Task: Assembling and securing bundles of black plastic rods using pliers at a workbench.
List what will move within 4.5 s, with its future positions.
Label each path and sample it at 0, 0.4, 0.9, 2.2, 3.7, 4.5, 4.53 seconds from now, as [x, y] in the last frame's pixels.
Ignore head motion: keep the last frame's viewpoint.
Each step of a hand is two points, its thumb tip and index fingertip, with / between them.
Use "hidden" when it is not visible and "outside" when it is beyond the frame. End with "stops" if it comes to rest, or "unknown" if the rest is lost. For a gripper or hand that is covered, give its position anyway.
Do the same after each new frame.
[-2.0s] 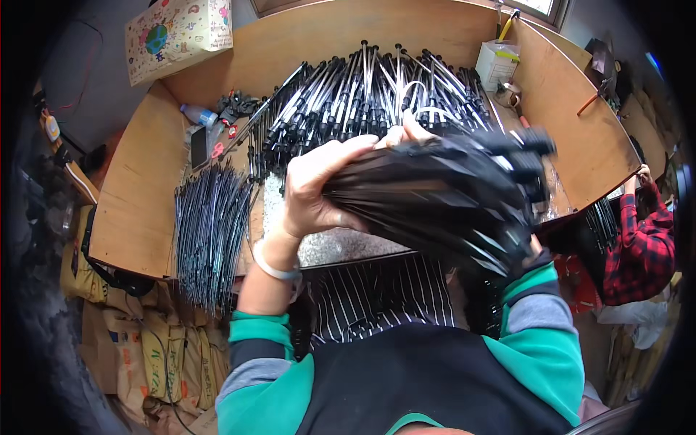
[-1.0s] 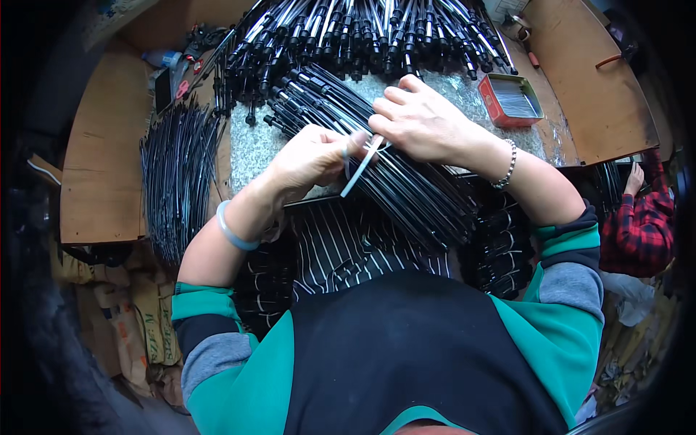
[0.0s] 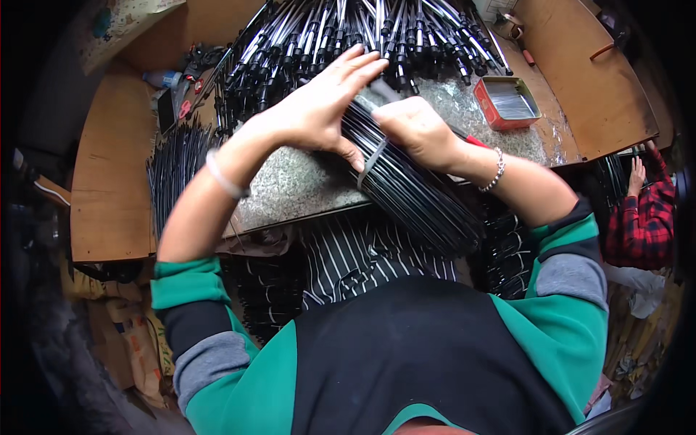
bundle of black umbrella frames: [391, 174] [356, 169] [384, 179] [377, 182] stops
white tie strap: [373, 159] [370, 158] [389, 164] [386, 173] [391, 182] [365, 168] [366, 167]
left hand: [362, 154]/[387, 61] [377, 208]/[382, 156] [389, 138]/[391, 139] [355, 176]/[354, 181] [395, 220]/[405, 214] [353, 158]/[351, 154] [353, 156]/[351, 153]
right hand: [375, 116]/[392, 140] [358, 149]/[383, 173] [409, 123]/[428, 144] [406, 126]/[414, 152] [394, 177]/[383, 172] [380, 155]/[384, 149] [379, 157]/[384, 151]

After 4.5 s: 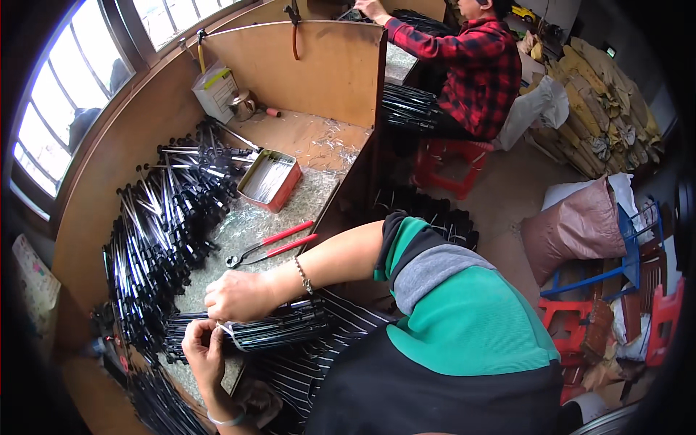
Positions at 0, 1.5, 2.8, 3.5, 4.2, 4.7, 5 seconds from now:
bundle of black umbrella frames: [250, 328] [167, 360] outside hidden hidden hidden hidden
white tie strap: [228, 330] hidden outside hidden hidden hidden hidden
large pile of thin black ribs: [163, 405] [163, 405] [163, 405] [178, 434] [176, 420] outside hidden
left hand: [218, 329]/[215, 328] [254, 364]/[208, 351] [312, 434]/outside [140, 424]/[145, 434] [157, 410]/[167, 404] outside/[130, 425] outside
right hand: [226, 318]/[226, 311] [252, 395]/[190, 350] [311, 413]/[307, 408] [171, 389]/[178, 386] [154, 403]/[167, 396] [131, 428]/[130, 419] outside/[97, 424]

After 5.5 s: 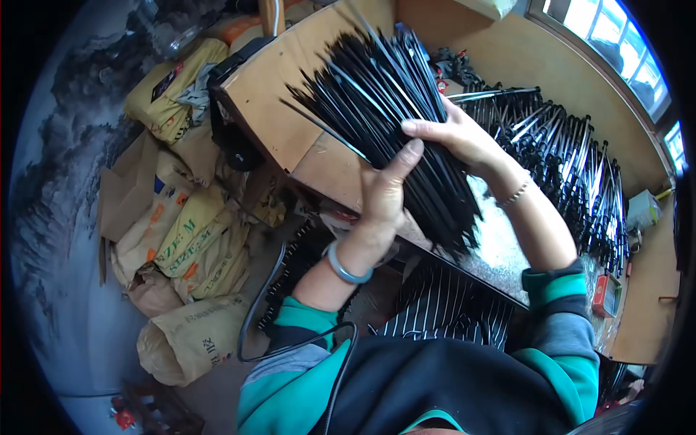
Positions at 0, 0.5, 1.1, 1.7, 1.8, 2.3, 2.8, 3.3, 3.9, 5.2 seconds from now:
large pile of thin black ribs: [391, 136] [354, 164] [410, 194] [408, 188] [407, 188] [416, 185] [417, 185] [424, 215] stops
handful of thin black ribs: hidden hidden hidden hidden hidden hidden hidden [481, 168] [532, 206] [458, 202]
left hand: [416, 148]/[399, 124] [336, 138]/[346, 135] [417, 182]/[375, 139] [432, 181]/[417, 166] [430, 178]/[417, 162] [422, 150]/[411, 139] [418, 140]/[407, 132] [472, 209]/[473, 195] [426, 226]/[438, 208] [445, 165]/[433, 158]
right hand: [408, 126]/[404, 102] [326, 134]/[333, 133] [423, 172]/[464, 167] [552, 281]/[568, 271] [568, 291]/[584, 284] [480, 276]/[491, 253] [418, 249]/[432, 220] [484, 155]/[472, 154] [565, 156]/[548, 163] [461, 283]/[472, 256]

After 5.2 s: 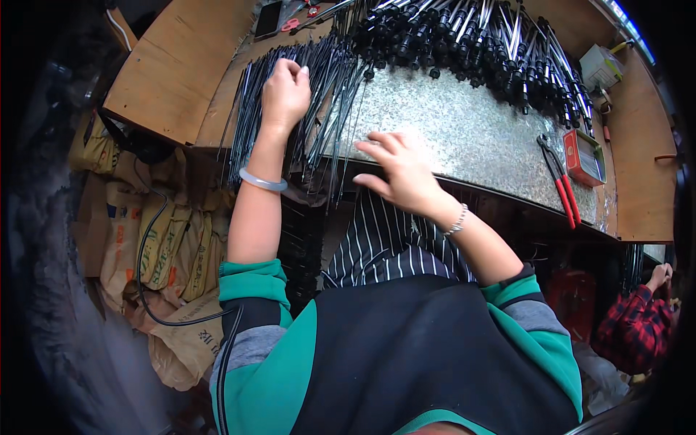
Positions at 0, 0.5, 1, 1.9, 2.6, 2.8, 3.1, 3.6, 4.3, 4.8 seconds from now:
small set of hinged black ribs: hidden [328, 71] [340, 62] [502, 90] [506, 146] [500, 144] [533, 130] [543, 114] [531, 107] [518, 109]
left hand: [308, 68]/[297, 69] [332, 56]/[330, 53] [331, 50]/[320, 44] [347, 223]/[352, 236] [464, 279]/[457, 281] [459, 271]/[448, 263] [359, 126]/[352, 119] [329, 95]/[323, 102] [360, 101]/[367, 105] [353, 94]/[359, 96]
right hand: [365, 175]/[367, 142] [340, 118]/[328, 106] [350, 62]/[344, 65] [512, 107]/[483, 91] [502, 170]/[484, 154] [506, 165]/[488, 146] [542, 148]/[525, 129] [546, 140]/[531, 124] [531, 140]/[512, 125] [515, 141]/[496, 126]

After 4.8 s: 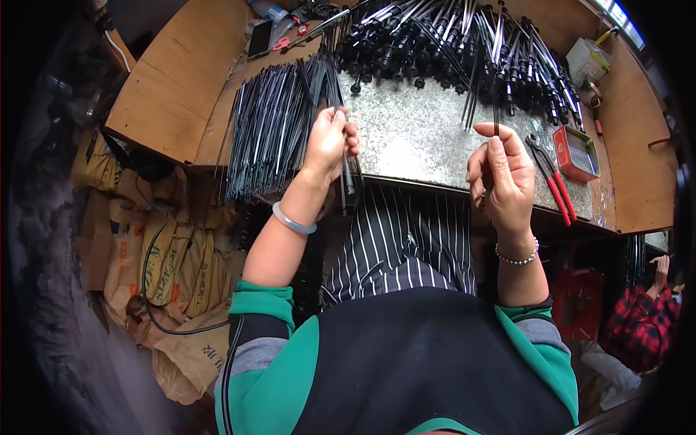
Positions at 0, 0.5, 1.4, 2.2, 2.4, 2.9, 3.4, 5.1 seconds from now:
small set of hinged black ribs: [495, 109] [473, 99] [432, 84] [501, 125] [502, 126] [509, 126] [530, 125] [556, 126]
left hand: [340, 110]/[347, 111] [317, 116]/[304, 117] [408, 90]/[407, 83] [476, 70]/[458, 31] [469, 60]/[452, 20] [478, 75]/[460, 37] [454, 62]/[443, 36] [381, 95]/[365, 81]

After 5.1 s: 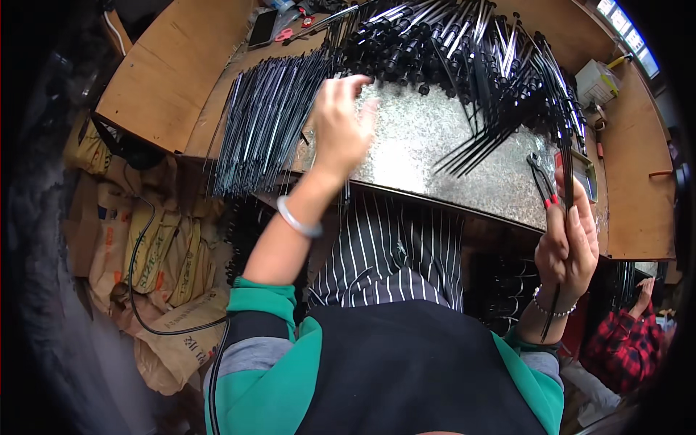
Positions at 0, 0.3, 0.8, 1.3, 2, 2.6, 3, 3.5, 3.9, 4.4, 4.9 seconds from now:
small set of hinged black ribs: [563, 152] [549, 128] [463, 116] [412, 110] [520, 121] [527, 127] [487, 174] [477, 176] [473, 175] [487, 179] [486, 181]
left hand: [378, 99]/[362, 83] [333, 97]/[323, 96] [344, 66]/[348, 76] [375, 120]/[340, 112] [315, 134]/[299, 119] [503, 64]/[516, 77] [493, 151]/[498, 151] [481, 170]/[496, 157] [498, 206]/[491, 174] [480, 184]/[516, 193] [484, 191]/[516, 197]
right hand: [572, 208]/[554, 171] [560, 168]/[542, 136] [447, 151]/[431, 133] [408, 131]/[389, 124] [528, 148]/[500, 137] [564, 237]/[538, 228] [461, 236]/[462, 231] [473, 172]/[472, 156] [468, 174]/[463, 164] [574, 164]/[574, 157] [572, 172]/[574, 167]

